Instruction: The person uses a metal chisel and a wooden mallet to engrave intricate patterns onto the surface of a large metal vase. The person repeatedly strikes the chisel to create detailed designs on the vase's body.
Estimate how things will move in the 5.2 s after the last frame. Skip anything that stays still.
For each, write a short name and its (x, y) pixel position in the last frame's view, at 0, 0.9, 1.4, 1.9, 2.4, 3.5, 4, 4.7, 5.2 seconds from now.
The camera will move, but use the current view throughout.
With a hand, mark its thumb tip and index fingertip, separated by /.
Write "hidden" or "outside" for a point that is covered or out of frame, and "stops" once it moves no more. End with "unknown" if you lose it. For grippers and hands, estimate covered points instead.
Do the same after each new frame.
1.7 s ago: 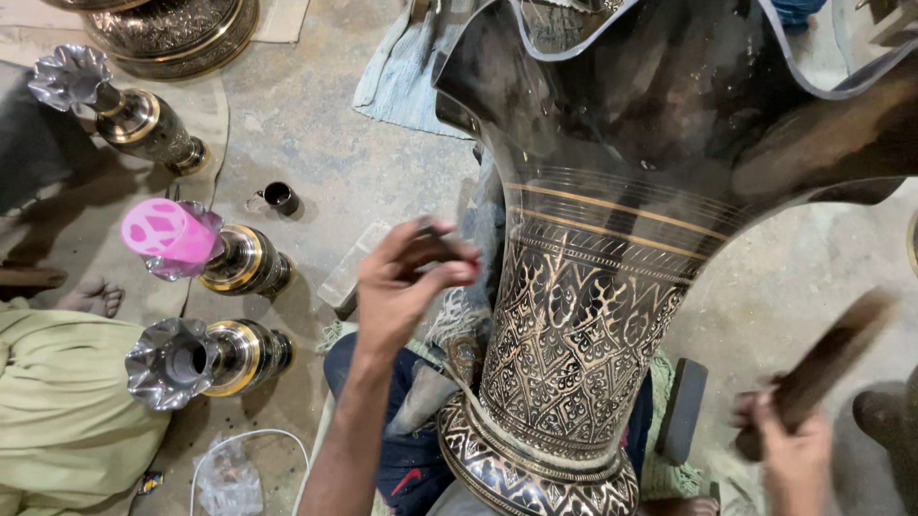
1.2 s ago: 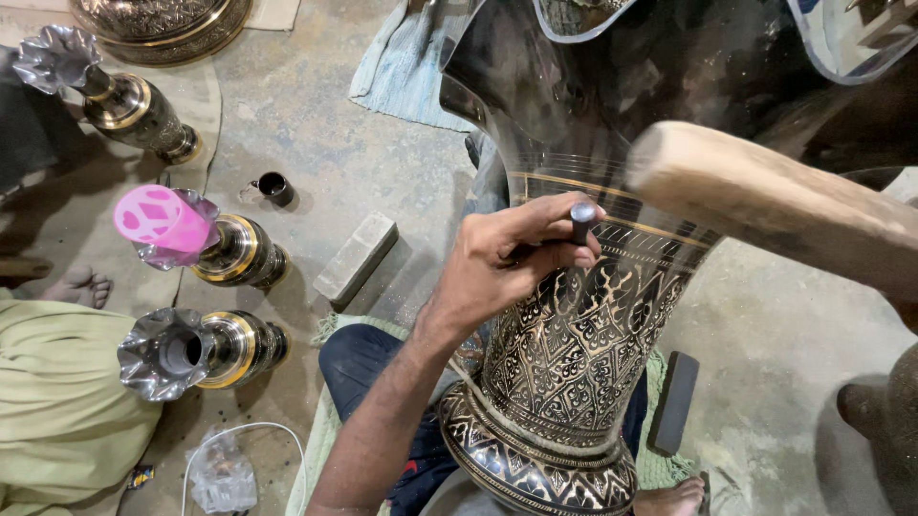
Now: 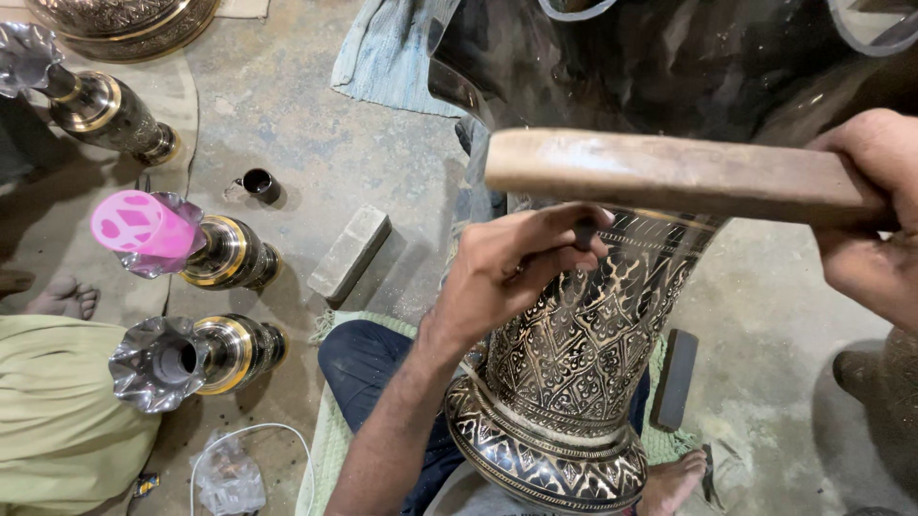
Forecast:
metal chisel: (584, 235) (587, 238) (583, 249) (571, 247) (576, 241) (576, 258) (587, 251) (579, 258) (574, 257)
wooden mallet stick: (688, 178) (648, 179) (643, 199) (647, 206) (636, 187) (634, 223) (674, 146) (629, 216) (620, 219)
left hand: (579, 255)/(590, 216) (584, 258)/(587, 222) (579, 259)/(586, 232) (568, 260)/(576, 226) (573, 264)/(581, 227) (565, 266)/(575, 243) (576, 277)/(592, 234) (575, 273)/(585, 232) (574, 280)/(583, 250)
right hand: (808, 211)/(796, 172) (766, 238)/(755, 199) (766, 233)/(757, 194) (784, 231)/(777, 189) (766, 240)/(753, 205) (773, 243)/(765, 199) (748, 238)/(749, 191) (739, 256)/(729, 217) (745, 264)/(732, 223)

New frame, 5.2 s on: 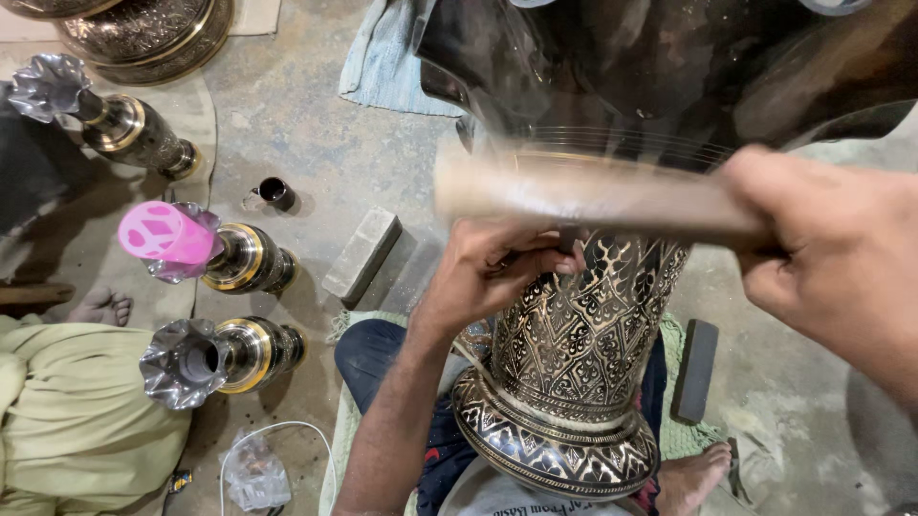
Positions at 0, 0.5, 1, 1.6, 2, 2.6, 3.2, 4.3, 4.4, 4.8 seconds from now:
metal chisel: (567, 241) (564, 233) (569, 224) (548, 220) (540, 220) (545, 240) (544, 234) (546, 238) (541, 234) (549, 246)
wooden mallet stick: (610, 199) (631, 176) (614, 143) (625, 105) (590, 117) (567, 163) (601, 166) (587, 187) (590, 174) (596, 200)
left hand: (568, 264)/(575, 233) (566, 256)/(575, 228) (564, 253)/(570, 215) (557, 242)/(550, 202) (557, 246)/(542, 203) (561, 251)/(547, 214) (561, 256)/(546, 212) (554, 255)/(553, 227) stops
right hand: (736, 238)/(720, 196) (761, 223)/(739, 184) (756, 230)/(731, 180) (787, 171)/(691, 71) (729, 178)/(635, 97) (704, 210)/(648, 120) (736, 193)/(709, 154) (732, 206)/(699, 159) (733, 203)/(702, 161) (739, 214)/(719, 168)

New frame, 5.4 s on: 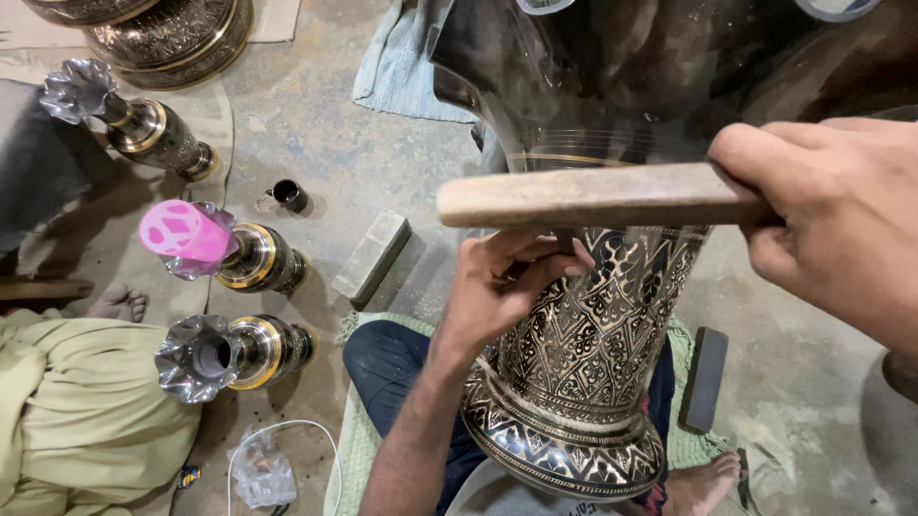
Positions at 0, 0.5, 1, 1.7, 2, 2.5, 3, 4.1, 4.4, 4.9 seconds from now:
metal chisel: (564, 242) (566, 248) (564, 243) (566, 248) (566, 250) (568, 254) (574, 246) (570, 242) (569, 241) (459, 202)
wooden mallet stick: (605, 196) (589, 175) (578, 187) (576, 223) (600, 222) (663, 168) (643, 173) (614, 224) (642, 178) (827, 254)
left hand: (566, 255)/(575, 219) (563, 255)/(575, 230) (563, 261)/(563, 229) (560, 265)/(577, 242) (554, 269)/(569, 248) (575, 275)/(580, 235) (578, 266)/(579, 229) (570, 268)/(583, 256) (573, 264)/(581, 240) (479, 219)/(463, 183)
right hand: (739, 206)/(725, 169) (725, 206)/(723, 171) (717, 226)/(713, 192) (717, 234)/(716, 195) (730, 236)/(723, 203) (770, 225)/(758, 179) (736, 236)/(732, 182) (755, 229)/(752, 193) (769, 226)/(764, 187) (744, 308)/(758, 299)

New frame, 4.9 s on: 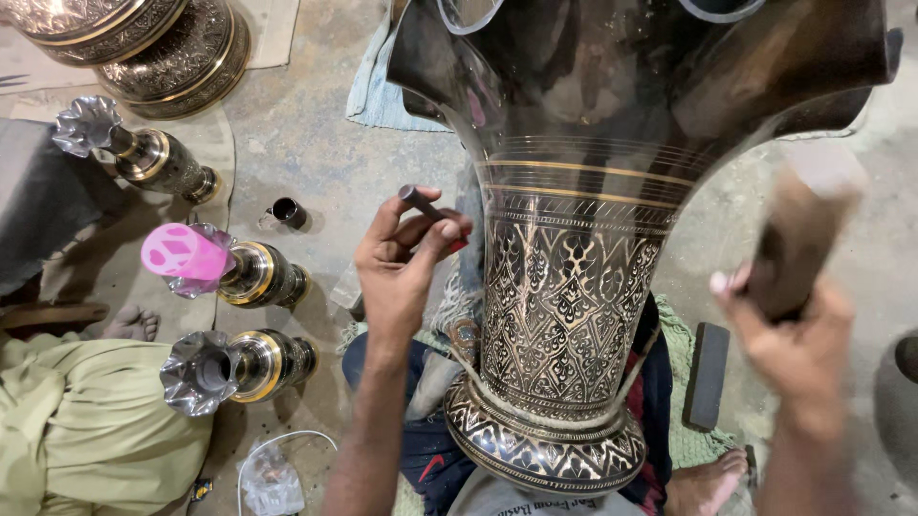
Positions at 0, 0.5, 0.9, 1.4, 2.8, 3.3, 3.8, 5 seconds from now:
metal chisel: (427, 211) (468, 199) (530, 201) (556, 210) hidden hidden hidden (557, 224)
wooden mallet stick: (796, 236) (778, 381) (869, 324) (781, 145) (560, 188) (548, 176) (547, 182) (570, 176)
left hand: (447, 225)/(431, 193) (485, 221)/(472, 180) (549, 221)/(541, 181) (566, 228)/(567, 181) (570, 231)/(562, 217) (561, 234)/(560, 227) (560, 236)/(563, 227) (564, 234)/(566, 214)
right hand: (720, 295)/(733, 285) (647, 376)/(660, 369) (809, 345)/(822, 332) (842, 237)/(851, 206) (743, 194)/(722, 153) (725, 190)/(712, 151) (716, 187)/(702, 154) (723, 190)/(706, 147)

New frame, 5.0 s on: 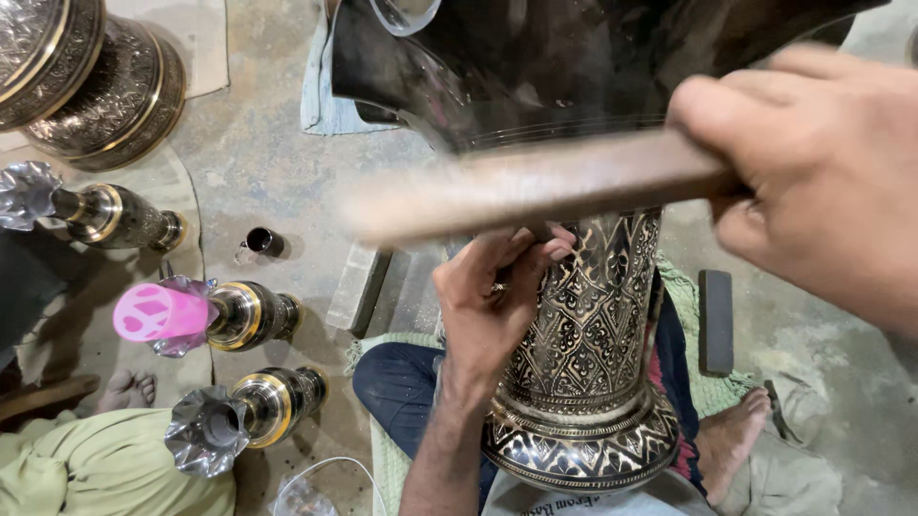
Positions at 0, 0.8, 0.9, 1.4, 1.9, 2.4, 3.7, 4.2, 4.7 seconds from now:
metal chisel: (539, 234) (549, 237) (549, 239) (528, 237) (526, 237) (528, 251) hidden (529, 258) (536, 240)
wooden mallet stick: (545, 185) (536, 190) (560, 199) (547, 181) (516, 176) (511, 200) (529, 225) (567, 208) (626, 149)
left hand: (549, 243)/(547, 222) (548, 241)/(551, 230) (546, 244)/(551, 234) (542, 254)/(538, 227) (541, 254)/(531, 232) (550, 257)/(532, 234) (537, 263)/(540, 245) (540, 266)/(534, 240) (550, 257)/(543, 220)
right hand: (716, 177)/(693, 135) (714, 183)/(690, 144) (718, 181)/(695, 143) (722, 173)/(689, 134) (707, 183)/(682, 142) (678, 210)/(658, 160) (713, 203)/(685, 163) (736, 195)/(705, 147) (769, 189)/(692, 118)

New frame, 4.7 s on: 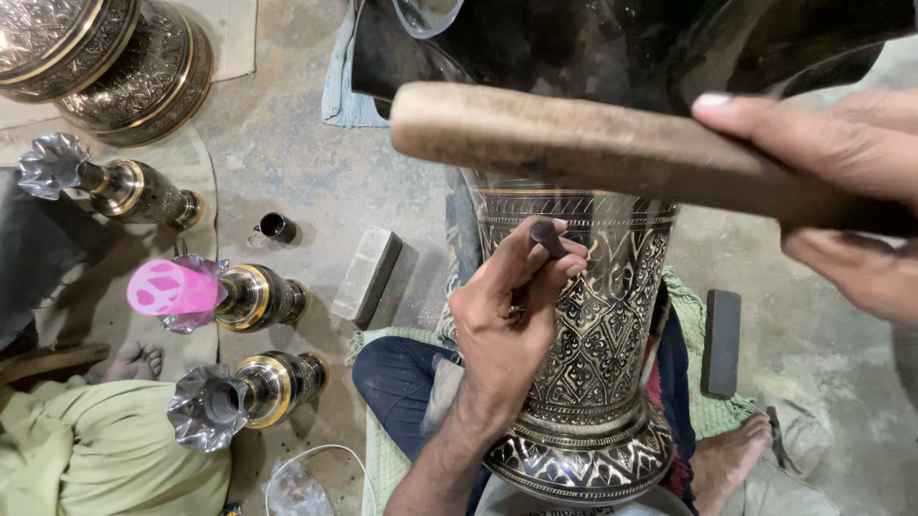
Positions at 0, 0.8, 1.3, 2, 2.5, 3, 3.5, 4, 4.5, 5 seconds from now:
metal chisel: (549, 241) hidden hidden (554, 245) hidden hidden hidden hidden (460, 204) (559, 197)
wooden mallet stick: (645, 155) (595, 213) (581, 213) (546, 192) (549, 225) (563, 230) (536, 231) (563, 216) (839, 264) (780, 288)
left hand: (563, 259)/(558, 221) (562, 259)/(563, 250) (564, 259)/(565, 251) (574, 251)/(566, 239) (563, 258)/(560, 249) (563, 256)/(558, 251) (554, 261)/(558, 257) (566, 251)/(550, 235) (482, 228)/(464, 179) (556, 225)/(561, 173)
right hand: (789, 203)/(715, 127) (735, 223)/(662, 151) (773, 219)/(669, 151) (734, 221)/(646, 144) (732, 234)/(625, 153) (741, 245)/(635, 169) (741, 226)/(633, 155) (707, 197)/(621, 146) (721, 300)/(763, 282) (657, 338)/(670, 318)

